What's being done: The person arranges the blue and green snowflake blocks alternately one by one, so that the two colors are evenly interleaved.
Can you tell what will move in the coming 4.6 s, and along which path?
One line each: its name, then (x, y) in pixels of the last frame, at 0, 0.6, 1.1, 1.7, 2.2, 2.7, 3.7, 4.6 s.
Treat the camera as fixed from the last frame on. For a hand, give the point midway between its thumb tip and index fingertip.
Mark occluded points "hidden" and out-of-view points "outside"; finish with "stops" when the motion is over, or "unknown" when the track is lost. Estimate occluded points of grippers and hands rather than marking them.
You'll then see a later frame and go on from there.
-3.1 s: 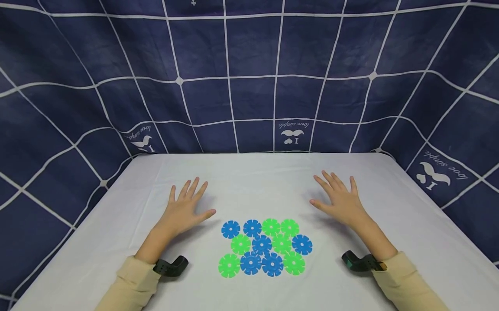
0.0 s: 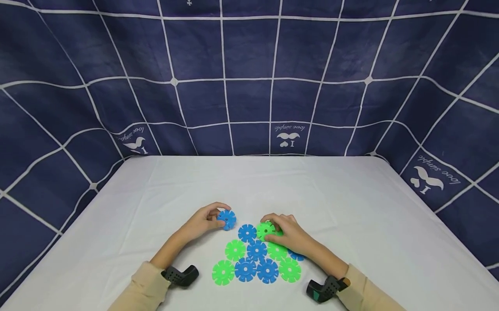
blue snowflake block: (227, 219) (217, 203) stops
green snowflake block: (266, 231) (267, 231) (266, 229) (266, 229) (269, 223) (256, 206) (237, 201) (237, 201)
left hand: (224, 219) (215, 201) (212, 202) stops
right hand: (259, 233) (259, 232) (259, 232) (261, 229) (263, 221) (253, 201) (234, 199) (231, 201)

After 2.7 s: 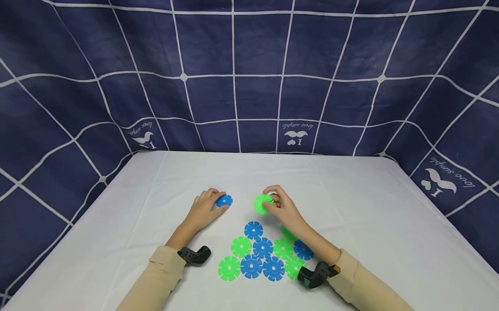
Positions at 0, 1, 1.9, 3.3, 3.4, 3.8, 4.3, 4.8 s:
green snowflake block: (264, 204) (244, 199) stops
right hand: (260, 199) (241, 196) (238, 198) (245, 200) (246, 206) (249, 228) (248, 232) (247, 231)

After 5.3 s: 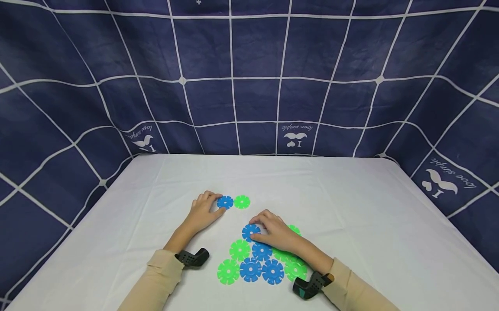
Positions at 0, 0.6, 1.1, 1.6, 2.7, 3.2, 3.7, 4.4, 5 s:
blue snowflake block: (225, 202) (225, 202) (225, 202) (225, 202) (225, 202) (225, 202) (224, 202) (219, 203) (214, 204)
green snowflake block: (242, 202) (242, 202) (242, 202) (242, 202) (242, 202) (242, 202) (241, 202) (236, 203) (231, 205)
blue snowflake block: (251, 232) (251, 232) (251, 232) (252, 230) (262, 199) (259, 201) (257, 201) (252, 203) (248, 205)
right hand: (247, 233) (247, 233) (247, 235) (247, 232) (258, 197) (256, 202) (255, 203) (249, 205) (247, 209)

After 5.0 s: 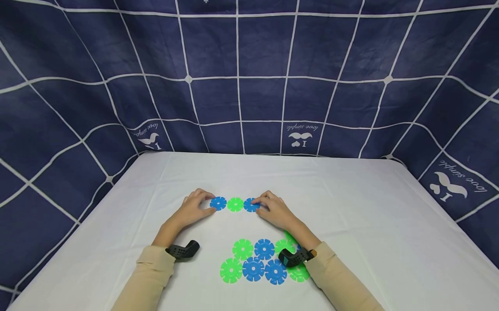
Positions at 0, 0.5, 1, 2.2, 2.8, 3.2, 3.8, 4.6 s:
green snowflake block: (285, 249) (285, 249) (285, 249) (285, 249) (285, 249) (285, 247) (286, 241) (285, 239)
right hand: (251, 209) (249, 209) (247, 207) (263, 220) (277, 248) (277, 249) (280, 242) (278, 237)

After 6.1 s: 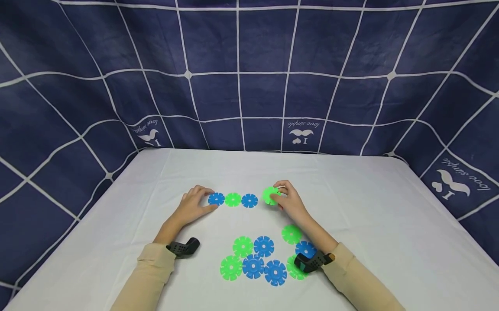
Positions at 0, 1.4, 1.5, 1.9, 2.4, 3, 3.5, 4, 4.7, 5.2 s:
right hand: (270, 193) (268, 205) (268, 205) (268, 205) (268, 205) (266, 205) (265, 207) stops

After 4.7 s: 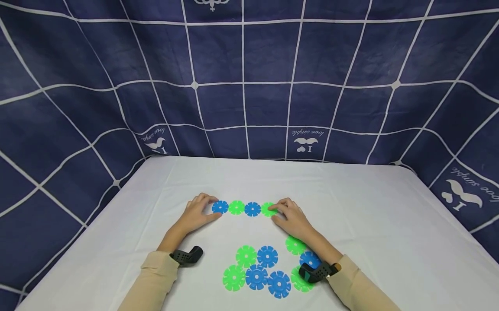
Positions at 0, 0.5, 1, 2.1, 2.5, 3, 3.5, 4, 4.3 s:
blue snowflake block: (267, 257) (267, 257) (267, 257) (266, 244) (268, 231) (279, 219) (287, 213) (290, 208) (289, 209)
right hand: (268, 216) (266, 214) (259, 255) (260, 250) (262, 231) (272, 217) (284, 210) (289, 206) (289, 209)

